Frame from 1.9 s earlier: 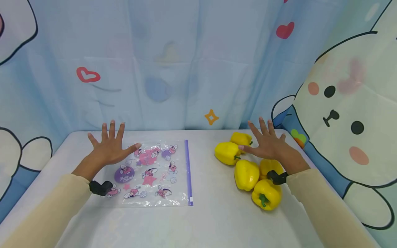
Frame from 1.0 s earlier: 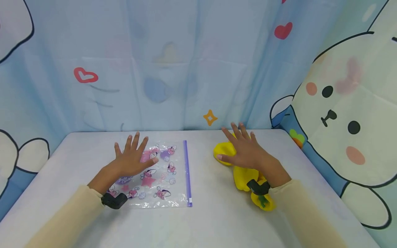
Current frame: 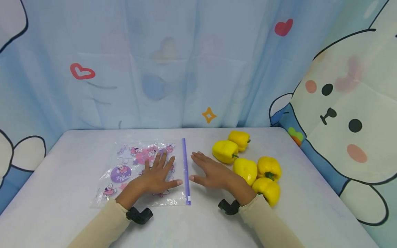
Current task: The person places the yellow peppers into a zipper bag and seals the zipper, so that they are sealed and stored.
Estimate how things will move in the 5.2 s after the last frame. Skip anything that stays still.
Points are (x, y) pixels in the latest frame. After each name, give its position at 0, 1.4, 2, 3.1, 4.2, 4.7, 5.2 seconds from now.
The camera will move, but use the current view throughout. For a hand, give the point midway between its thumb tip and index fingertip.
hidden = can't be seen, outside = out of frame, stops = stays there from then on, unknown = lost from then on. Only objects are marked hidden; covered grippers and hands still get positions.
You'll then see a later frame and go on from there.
clear zipper bag with purple zip and cartoon print: (143, 170) (143, 170) (140, 167) (143, 164) (146, 152) (145, 151) (144, 148)
left hand: (189, 167) (190, 174) (185, 170) (186, 165) (178, 157) (175, 157) (172, 155)
right hand: (202, 165) (199, 175) (200, 174) unknown

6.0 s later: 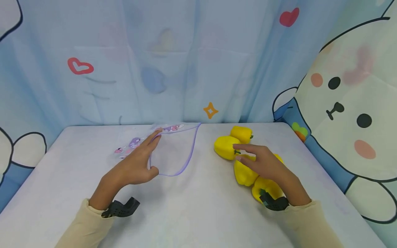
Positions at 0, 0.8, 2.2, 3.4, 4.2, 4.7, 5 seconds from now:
clear zipper bag with purple zip and cartoon print: (161, 147) (165, 151) (168, 153) (167, 154) (164, 154) (166, 155) (166, 156)
yellow bell pepper: (245, 172) (244, 172) (231, 169) (196, 158) (181, 162) stops
left hand: (170, 150) (173, 152) (172, 152) (175, 153) (178, 154) (179, 156) (179, 157)
right hand: (245, 152) (254, 157) (243, 159) (216, 151) (199, 156) stops

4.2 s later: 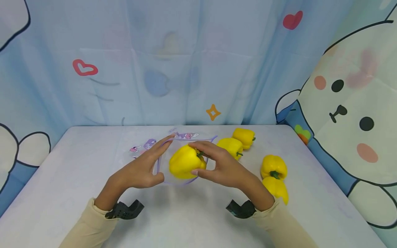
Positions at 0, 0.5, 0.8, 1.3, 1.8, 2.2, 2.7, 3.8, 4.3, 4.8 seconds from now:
clear zipper bag with purple zip and cartoon print: (167, 154) (169, 156) (169, 157) (167, 155) (165, 153) (168, 150) (169, 151) (179, 161) stops
yellow bell pepper: (186, 163) (189, 162) (188, 162) (186, 160) (180, 159) (175, 160) (174, 158) (170, 156) stops
left hand: (181, 155) (183, 157) (183, 158) (180, 155) (178, 153) (176, 152) (174, 151) (175, 152) stops
right hand: (202, 158) (203, 156) (203, 156) (205, 154) (207, 152) (218, 147) (233, 139) (239, 144) stops

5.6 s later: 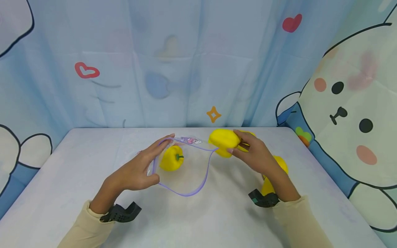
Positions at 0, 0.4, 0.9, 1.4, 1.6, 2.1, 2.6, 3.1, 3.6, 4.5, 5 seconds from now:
clear zipper bag with purple zip and cartoon print: (181, 165) (181, 166) (182, 167) (176, 171) (171, 171) (167, 169) (166, 164) (168, 164) (170, 164) (177, 158) (180, 161)
yellow bell pepper: (224, 142) (228, 136) (219, 141) (200, 160) (193, 166) (188, 173) (186, 169) (189, 170) (188, 164) (177, 166) (177, 166)
left hand: (177, 156) (178, 156) (179, 157) (179, 157) (179, 157) (181, 158) (183, 159) (184, 160) (182, 159) (175, 153) (176, 154)
right hand: (242, 139) (247, 134) (240, 140) (224, 156) (216, 162) (211, 168) (208, 168) (208, 168) (210, 163) (216, 158) (229, 153)

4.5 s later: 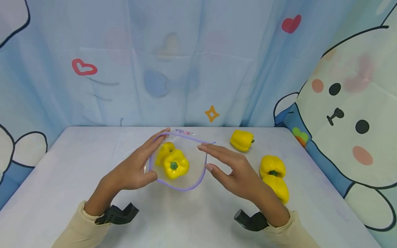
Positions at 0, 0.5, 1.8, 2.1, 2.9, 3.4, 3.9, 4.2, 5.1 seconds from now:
yellow bell pepper: (277, 189) (277, 189) (277, 189) (277, 189) (277, 189) (270, 191) (263, 192) (259, 191) (247, 187)
right hand: (215, 157) (228, 152) (265, 171) (279, 176) (289, 181) (283, 180) (272, 183) (267, 181) (258, 177)

